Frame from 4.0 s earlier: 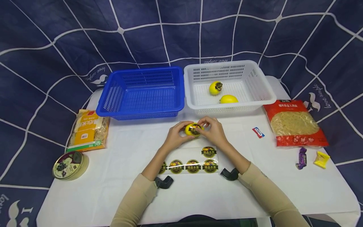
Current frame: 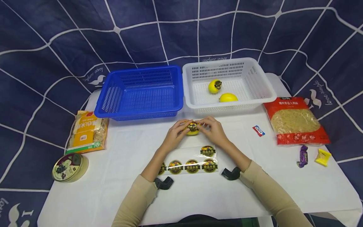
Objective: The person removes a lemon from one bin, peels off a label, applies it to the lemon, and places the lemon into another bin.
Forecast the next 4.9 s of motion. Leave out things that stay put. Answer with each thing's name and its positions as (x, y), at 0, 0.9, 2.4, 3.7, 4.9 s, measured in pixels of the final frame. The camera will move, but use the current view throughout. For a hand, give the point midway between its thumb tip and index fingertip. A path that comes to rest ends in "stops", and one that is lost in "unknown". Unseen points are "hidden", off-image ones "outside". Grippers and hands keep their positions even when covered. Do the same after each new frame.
yellow lemon: (192, 129) (193, 130) (192, 129) (199, 79) (206, 77)
round black and gold sticker: (193, 127) (193, 127) (193, 128) (202, 78) (209, 74)
left hand: (189, 125) (189, 126) (189, 130) (196, 79) (207, 75)
right hand: (194, 125) (195, 126) (238, 100) stops

